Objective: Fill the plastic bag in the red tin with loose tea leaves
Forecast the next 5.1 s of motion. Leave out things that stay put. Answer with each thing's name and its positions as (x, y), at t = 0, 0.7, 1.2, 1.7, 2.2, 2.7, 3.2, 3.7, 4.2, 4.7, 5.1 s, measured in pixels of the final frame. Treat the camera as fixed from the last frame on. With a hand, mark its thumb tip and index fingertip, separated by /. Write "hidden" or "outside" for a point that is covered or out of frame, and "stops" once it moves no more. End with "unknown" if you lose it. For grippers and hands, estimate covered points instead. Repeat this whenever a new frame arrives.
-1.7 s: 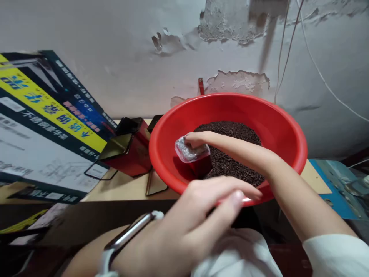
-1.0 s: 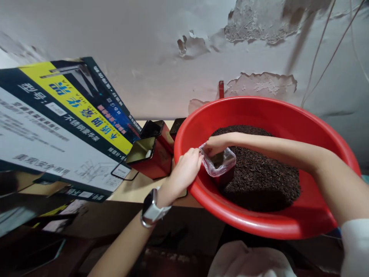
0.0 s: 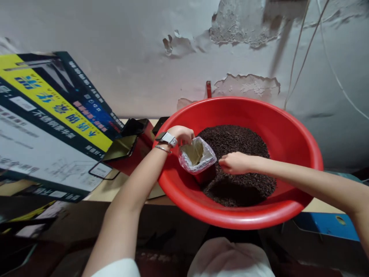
red tea tin: (200, 164) (214, 161) (213, 166) stops
clear plastic bag: (197, 155) (226, 158) (227, 158) (225, 159) (226, 159) (226, 160) (226, 161) (227, 163) (227, 166) (228, 161) (228, 161)
left hand: (193, 146)/(194, 145) (225, 139)/(232, 139) (227, 142)/(232, 147) (223, 142)/(227, 148) (225, 142)/(225, 149) (223, 142)/(223, 149) unknown
right hand: (224, 170)/(223, 168) (239, 152)/(240, 153) (235, 132)/(233, 141) (235, 158)/(239, 157) (235, 136)/(237, 138) (237, 141)/(240, 144) (235, 159)/(240, 157) (237, 158)/(240, 157) (228, 145)/(228, 151) (245, 167)/(243, 156) (236, 160)/(240, 160)

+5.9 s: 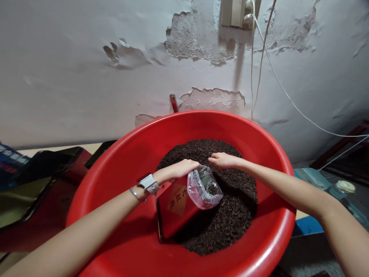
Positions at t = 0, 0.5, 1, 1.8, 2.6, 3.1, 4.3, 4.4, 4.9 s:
left hand: (197, 165)/(195, 174) (199, 166)/(204, 173) (197, 165)/(201, 172) (198, 165)/(199, 173) (198, 165)/(201, 172) (197, 165)/(195, 174) (198, 165)/(202, 172) (197, 165)/(201, 173) (197, 165)/(194, 174)
right hand: (209, 161)/(211, 166) (226, 210)/(215, 184) (216, 180)/(215, 174) (216, 173)/(221, 169) (213, 178)/(217, 179) (204, 154)/(204, 170) (214, 179)/(218, 180) (214, 178)/(217, 179) (200, 160)/(200, 170)

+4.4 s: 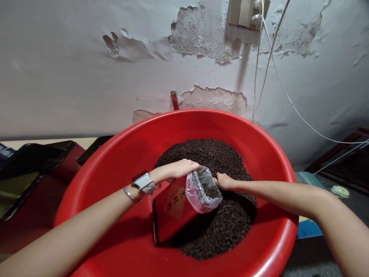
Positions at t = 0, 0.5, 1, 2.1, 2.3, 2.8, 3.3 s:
left hand: (198, 166)/(201, 174) (198, 165)/(194, 175) (198, 166)/(202, 174) (199, 166)/(197, 176) (198, 166)/(195, 175) (199, 166)/(203, 171) (197, 166)/(203, 173)
right hand: (213, 179)/(216, 180) (201, 161)/(200, 171) (215, 182)/(216, 178) (211, 165)/(211, 168) (201, 169)/(201, 173) (217, 186)/(219, 181) (215, 190)/(219, 191)

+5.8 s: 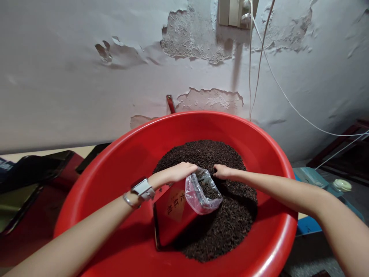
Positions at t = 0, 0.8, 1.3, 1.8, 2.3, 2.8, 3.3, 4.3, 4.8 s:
right hand: (214, 176)/(212, 173) (211, 175)/(214, 169) (211, 191)/(213, 177) (209, 175)/(212, 173) (203, 156)/(203, 164) (211, 186)/(216, 178) (208, 189)/(213, 189) unknown

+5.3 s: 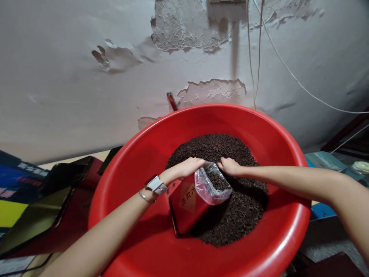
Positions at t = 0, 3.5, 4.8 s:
right hand: (218, 163)/(221, 165) (219, 167)/(221, 171) (227, 198)/(229, 189)

